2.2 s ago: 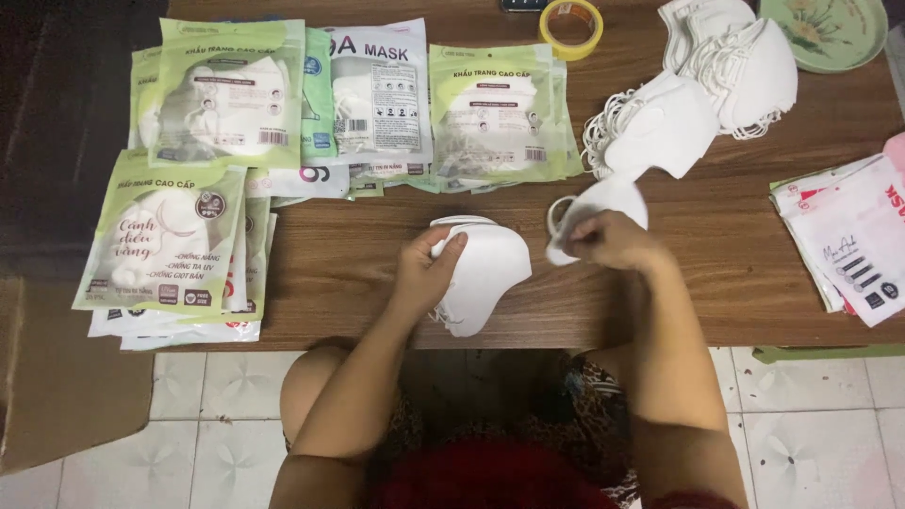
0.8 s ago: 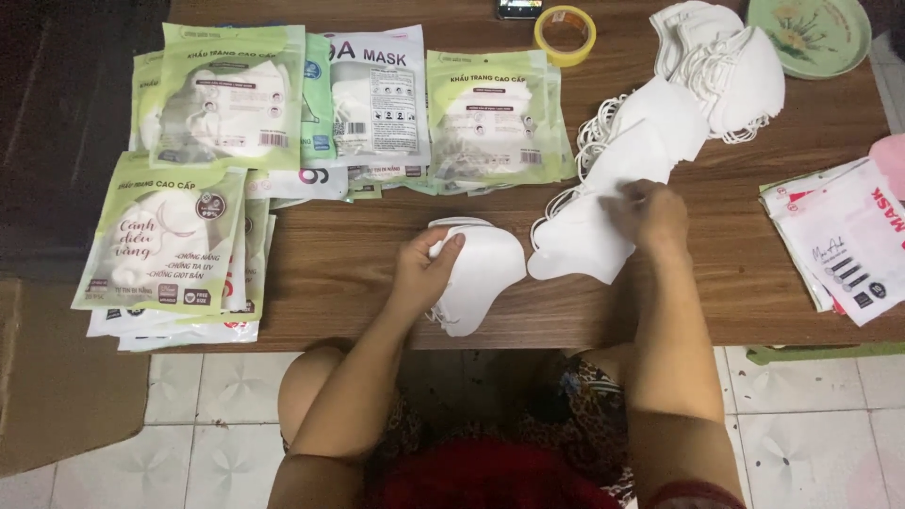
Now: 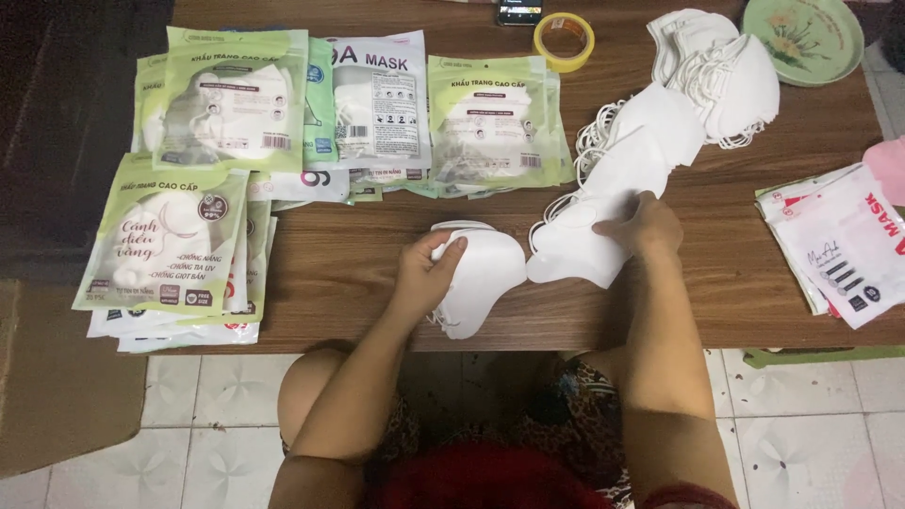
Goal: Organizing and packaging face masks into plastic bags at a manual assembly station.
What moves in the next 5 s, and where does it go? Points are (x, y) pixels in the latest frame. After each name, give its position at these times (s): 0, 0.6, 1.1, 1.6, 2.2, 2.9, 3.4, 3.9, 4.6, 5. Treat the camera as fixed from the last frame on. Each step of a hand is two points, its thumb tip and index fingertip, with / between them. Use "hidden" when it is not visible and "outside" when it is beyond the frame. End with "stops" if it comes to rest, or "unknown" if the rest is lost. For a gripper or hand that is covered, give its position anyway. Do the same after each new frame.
white folded mask: (585, 230) (591, 210) (500, 291) (493, 295) hidden hidden hidden hidden hidden hidden
white folded mask: hidden (573, 230) (573, 230) (573, 230) (573, 230) (595, 205) (489, 288) (486, 295) hidden hidden
left hand: (459, 242)/(464, 240) (453, 238)/(457, 234) (469, 243)/(476, 240) (480, 249)/(483, 246) (446, 233)/(451, 229) (449, 237)/(453, 231) (461, 242)/(466, 237) (478, 249)/(477, 242) (434, 221)/(456, 223) (428, 221)/(454, 234)
right hand: (601, 228)/(638, 205) (608, 202)/(622, 193) (499, 260)/(506, 247) (483, 269)/(491, 261) (601, 213)/(622, 203) (633, 181)/(636, 178) (496, 246)/(500, 240) (489, 250)/(491, 241) (481, 276)/(477, 251) (485, 268)/(486, 265)

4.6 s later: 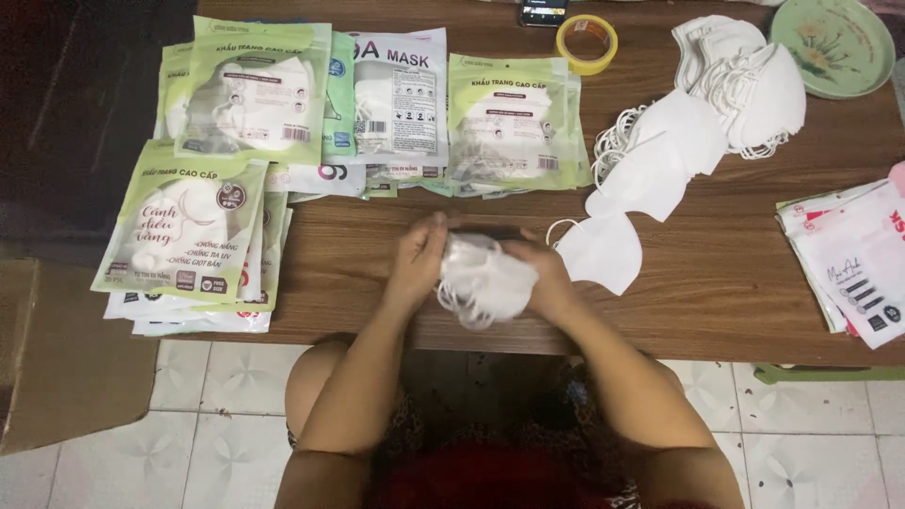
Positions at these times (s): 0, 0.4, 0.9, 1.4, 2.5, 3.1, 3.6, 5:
stack of white masks: (485, 280) (489, 262) (493, 264) (491, 271) (468, 253) stops
left hand: (446, 217)/(468, 221) (439, 218)/(465, 232) (442, 228)/(469, 221) (448, 226)/(473, 217) (455, 226)/(442, 230) (451, 225)/(459, 224) (454, 219)/(465, 216) (455, 220)/(468, 215)
right hand: (490, 275)/(487, 249) (494, 267)/(496, 264) (487, 274)/(491, 270) (484, 288)/(484, 274) (530, 257)/(511, 218) (525, 261)/(517, 222) (520, 256)/(517, 237) (512, 258)/(507, 236)

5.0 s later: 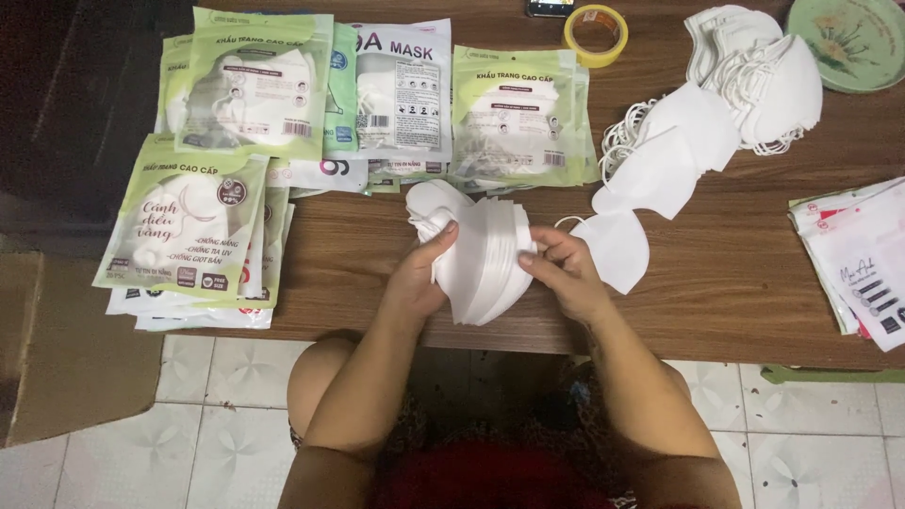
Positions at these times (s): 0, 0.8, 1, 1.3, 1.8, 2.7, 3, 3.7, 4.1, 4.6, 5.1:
left hand: (461, 218)/(475, 213) (460, 220)/(471, 214) (459, 221)/(471, 214) (459, 223)/(472, 217) (462, 223)/(473, 217) (463, 224)/(474, 218) (464, 224)/(474, 217) (464, 228)/(474, 220) (464, 227)/(474, 221) (464, 230)/(473, 223) (470, 247)/(461, 234)
right hand: (519, 258)/(514, 235) (529, 254)/(518, 228) (528, 244)/(526, 206) (529, 256)/(523, 224) (536, 245)/(529, 216) (530, 259)/(527, 226) (530, 250)/(531, 212) (534, 247)/(528, 221) (526, 254)/(530, 217) (520, 261)/(525, 219) (525, 266)/(531, 202)

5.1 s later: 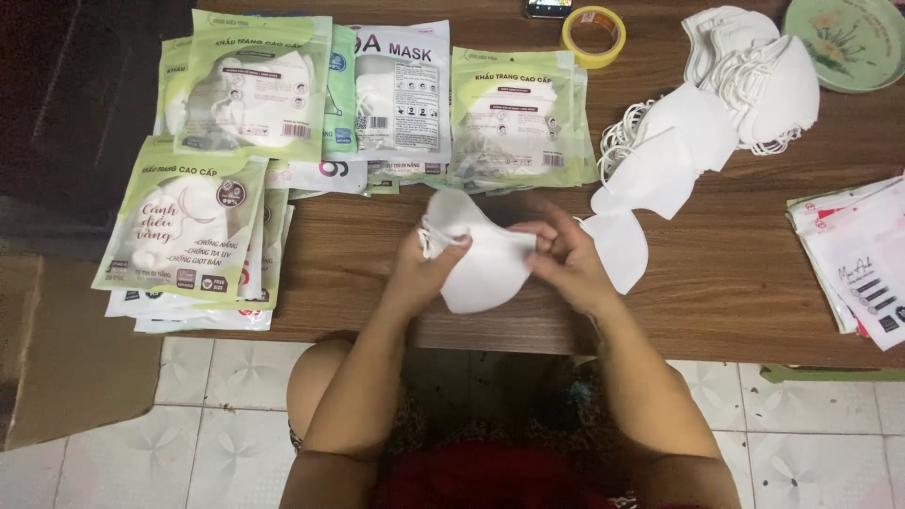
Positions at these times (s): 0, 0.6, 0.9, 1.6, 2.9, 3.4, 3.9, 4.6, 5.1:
stack of white masks: (478, 256) (497, 266) (500, 260) (498, 280) (455, 237) (451, 233) (443, 231) (250, 245) (348, 217)
white 9A MASK plastic bag: (863, 267) (863, 267) (863, 267) (863, 267) (863, 267) outside outside (498, 354) (429, 301)
left hand: (468, 247)/(459, 234) (489, 278)/(497, 250) (498, 308)/(481, 214) (478, 280)/(473, 271) (483, 265)/(468, 265) (478, 260)/(465, 258) (466, 261)/(456, 249) (318, 255)/(331, 257) (387, 246)/(408, 274)
right hand: (523, 266)/(528, 202) (507, 283)/(501, 264) (518, 267)/(509, 256) (520, 267)/(521, 274) (670, 203)/(678, 188) (785, 230)/(819, 232) (819, 244)/(812, 252) (515, 269)/(502, 261) (494, 238)/(478, 224)

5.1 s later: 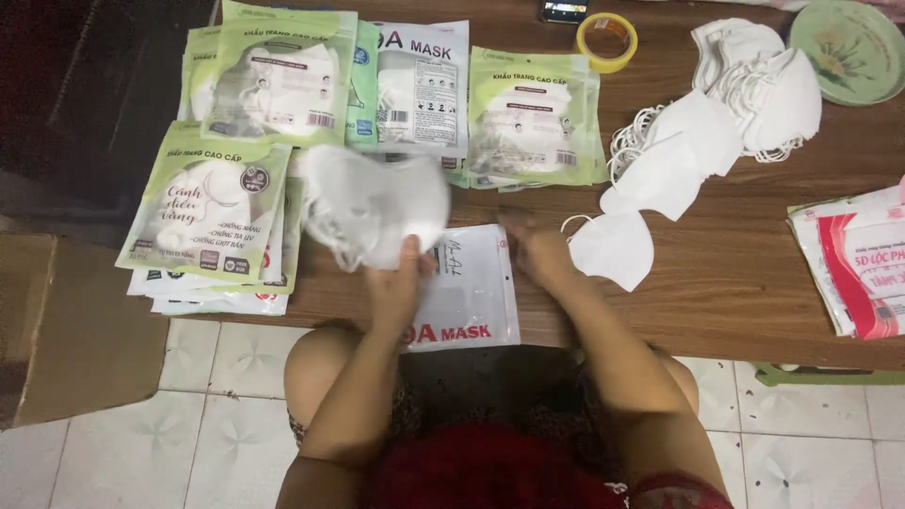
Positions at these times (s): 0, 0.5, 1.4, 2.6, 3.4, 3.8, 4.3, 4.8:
stack of white masks: (375, 206) (512, 238) (602, 229) (601, 228) (599, 229) (480, 303) (478, 271) (476, 276)
white 9A MASK plastic bag: (452, 288) (452, 288) (423, 274) (422, 276) (412, 266) (422, 267) stops
left hand: (411, 236)/(429, 264) (512, 292)/(502, 293) (470, 269)/(464, 253) (482, 288)/(471, 246) (463, 273)/(461, 253) (479, 281)/(476, 264) (473, 274)/(467, 269) (428, 259)/(428, 246)
right hand: (510, 235)/(495, 220) (513, 256)/(525, 246) (609, 248)/(621, 226) (608, 248)/(621, 227) (607, 245)/(618, 222) (507, 300)/(503, 273) (492, 281)/(493, 252) (494, 280)/(492, 260)

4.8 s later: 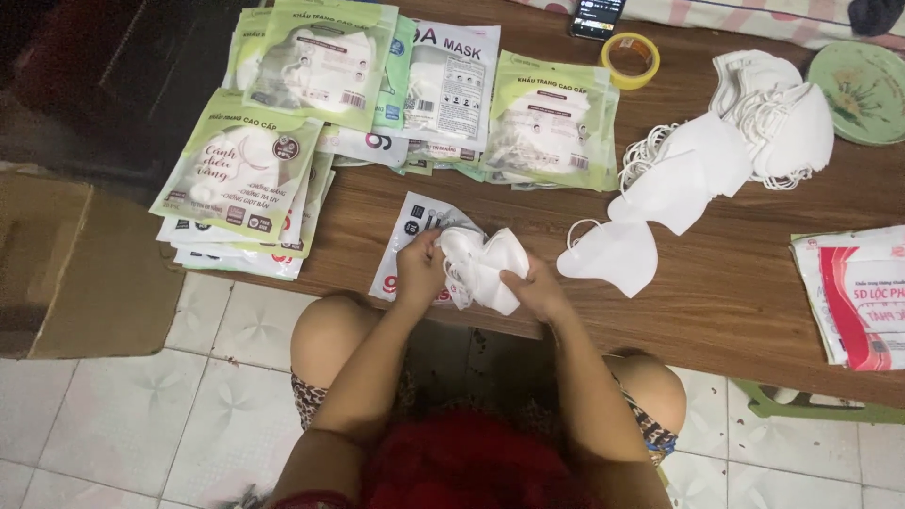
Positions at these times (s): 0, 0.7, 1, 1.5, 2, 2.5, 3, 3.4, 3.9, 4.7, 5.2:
white folded mask: (611, 256) (611, 256) (611, 256) (611, 256) (611, 256) (611, 256) (611, 256) (609, 248) (560, 248) (520, 234) (525, 245)
white 9A MASK plastic bag: (428, 254) (434, 247) (449, 252) (465, 311) (480, 252) (540, 122) (536, 104) stops
left hand: (439, 245)/(441, 233) (476, 268)/(477, 243) (491, 282)/(495, 255) (489, 280)/(479, 240) (450, 185)/(452, 184) (419, 164)/(407, 149) (448, 190)/(437, 165) (491, 210)/(494, 196) (521, 252)/(526, 245) (494, 229)/(501, 223) (498, 223)/(506, 219)
right hand: (501, 273)/(501, 254) (475, 277)/(472, 265) (466, 268)/(463, 257) (505, 287)/(502, 266) (569, 237)/(582, 221) (544, 147)/(557, 156) (609, 156)/(633, 144) (617, 250)/(652, 226) (564, 253)/(594, 216) (639, 197)/(648, 190) (680, 194)/(732, 183)

